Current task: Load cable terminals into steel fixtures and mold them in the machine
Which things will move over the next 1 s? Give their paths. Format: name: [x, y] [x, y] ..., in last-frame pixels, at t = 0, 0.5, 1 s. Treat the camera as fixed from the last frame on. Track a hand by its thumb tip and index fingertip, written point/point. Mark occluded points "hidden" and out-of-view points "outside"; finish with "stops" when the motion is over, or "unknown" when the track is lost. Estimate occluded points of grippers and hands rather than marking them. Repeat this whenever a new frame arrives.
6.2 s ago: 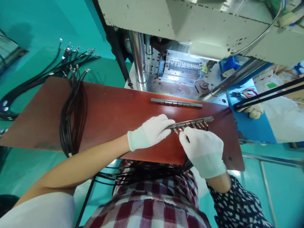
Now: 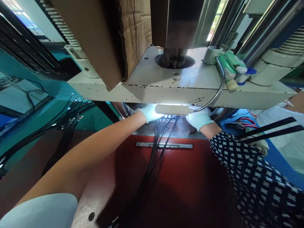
bundle of black cables with terminals: [146, 184] [147, 182] [142, 190]
left hand: [164, 111]/[167, 110] [168, 110]/[167, 112] [161, 121]/[163, 122]

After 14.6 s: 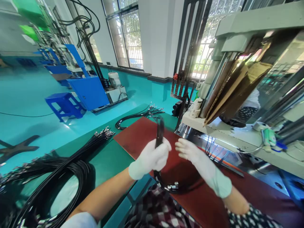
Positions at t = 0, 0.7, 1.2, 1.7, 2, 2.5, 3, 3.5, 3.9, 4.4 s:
slotted steel fixture bar: [219, 161] [219, 161] [219, 161] [215, 162] [190, 154] [190, 161] [210, 166] [208, 163] stops
bundle of black cables with terminals: [158, 170] [214, 218] outside outside outside outside outside outside outside outside
left hand: [169, 144]/[169, 150] outside [238, 165]/[247, 180] [200, 156]/[199, 155] [185, 156]/[183, 153] [193, 154]/[194, 168] [212, 163]/[206, 172] [212, 161]/[207, 167] [213, 162]/[206, 168] [211, 161]/[204, 169]

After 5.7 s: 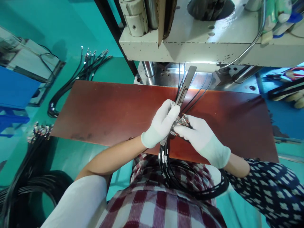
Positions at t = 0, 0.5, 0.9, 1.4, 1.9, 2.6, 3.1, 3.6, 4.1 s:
slotted steel fixture bar: [179, 104] [179, 105] [180, 107] [178, 106] [181, 101] [184, 111] [184, 114] [183, 114] [186, 114]
bundle of black cables with terminals: [222, 184] [225, 183] [227, 182] [224, 181] [224, 179] [227, 179] [232, 182] [234, 182] [234, 184]
left hand: [180, 105]/[175, 115] [182, 103]/[175, 115] [181, 105]/[178, 117] [180, 104]/[175, 116] [181, 107]/[175, 115] [184, 108]/[181, 119] [187, 112]/[181, 121] [186, 110]/[183, 120] [186, 112]/[184, 121]
right hand: [176, 126]/[179, 131] [186, 119]/[183, 126] [183, 121]/[189, 128] [180, 121]/[190, 129] [179, 123]/[184, 130] [183, 120]/[189, 127] [187, 123]/[186, 129] [194, 123]/[191, 125] [194, 125]/[197, 133]

